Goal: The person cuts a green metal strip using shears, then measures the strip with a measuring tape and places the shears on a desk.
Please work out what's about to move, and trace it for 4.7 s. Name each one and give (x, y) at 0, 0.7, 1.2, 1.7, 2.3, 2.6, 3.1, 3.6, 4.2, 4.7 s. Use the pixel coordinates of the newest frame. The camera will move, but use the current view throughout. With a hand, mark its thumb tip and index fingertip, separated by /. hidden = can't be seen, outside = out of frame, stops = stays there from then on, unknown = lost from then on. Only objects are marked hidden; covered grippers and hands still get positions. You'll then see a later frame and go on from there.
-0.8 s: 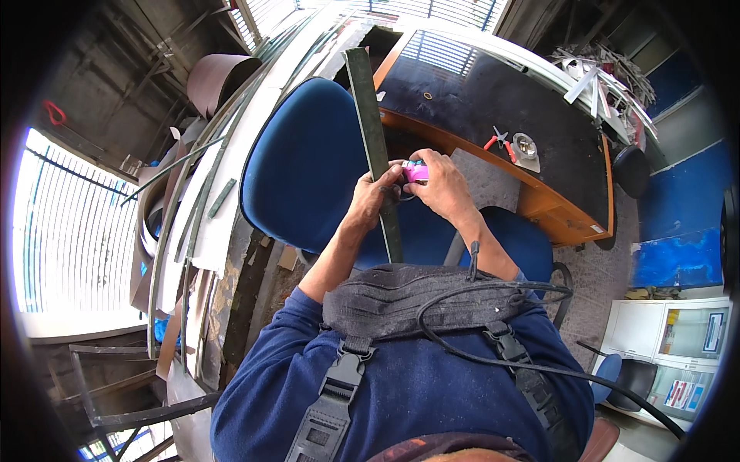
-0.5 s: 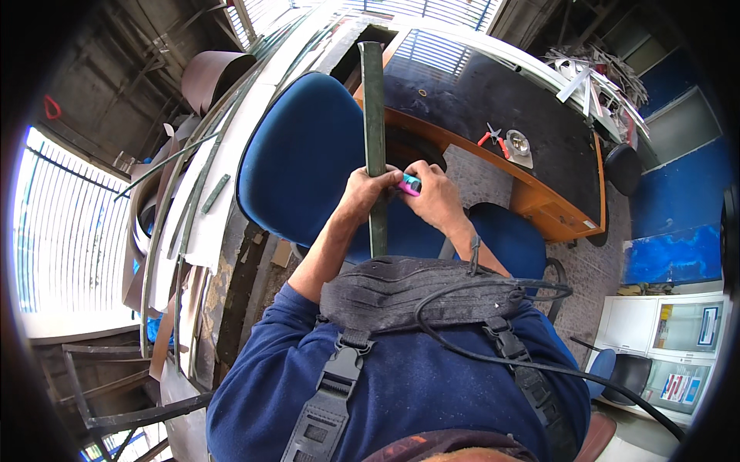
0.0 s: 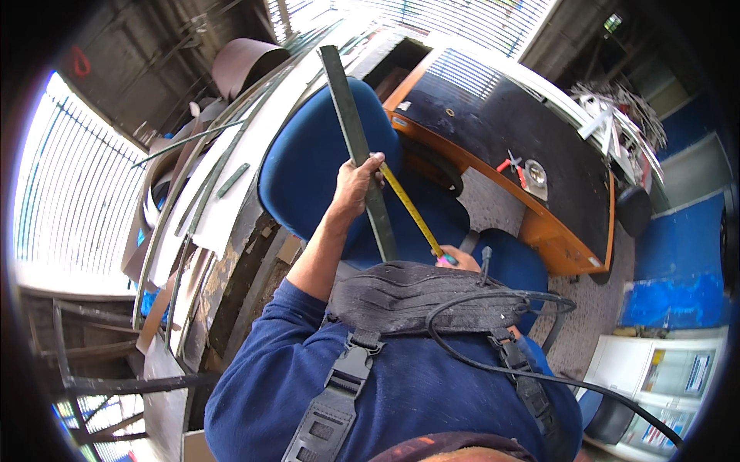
green metal strip: (358, 150) (404, 139) (399, 148) (388, 146) (382, 155) (381, 159) (346, 148) (338, 148) stops
pink and teal measuring tape: (446, 260) (437, 203) (433, 205) (429, 208) (434, 207) (434, 202) (506, 216) (509, 225) (505, 218) (507, 219)
left hand: (384, 151)/(383, 154) (404, 132)/(409, 125) (396, 124)/(405, 128) (403, 140)/(403, 143) (397, 143)/(399, 142) (392, 143)/(395, 143) (308, 106)/(313, 111) (287, 102)/(294, 103) (281, 105)/(291, 104) (280, 105)/(288, 106)
right hand: (440, 264)/(440, 251) (431, 198)/(430, 194) (421, 202)/(422, 199) (418, 205)/(421, 200) (422, 205)/(425, 198) (423, 202)/(427, 193) (493, 222)/(495, 206) (501, 226)/(501, 214) (499, 220)/(496, 208) (501, 220)/(500, 208)

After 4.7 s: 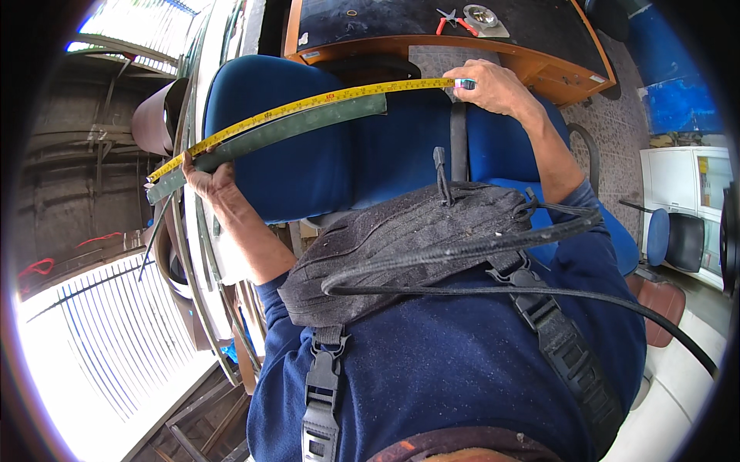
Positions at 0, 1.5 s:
green metal strip: (259, 136) (313, 148)
pink and teal measuring tape: (464, 84) (488, 47)
left hand: (183, 154)/(191, 146) (307, 125)/(314, 130)
right hand: (460, 89)/(450, 76) (478, 47)/(481, 46)

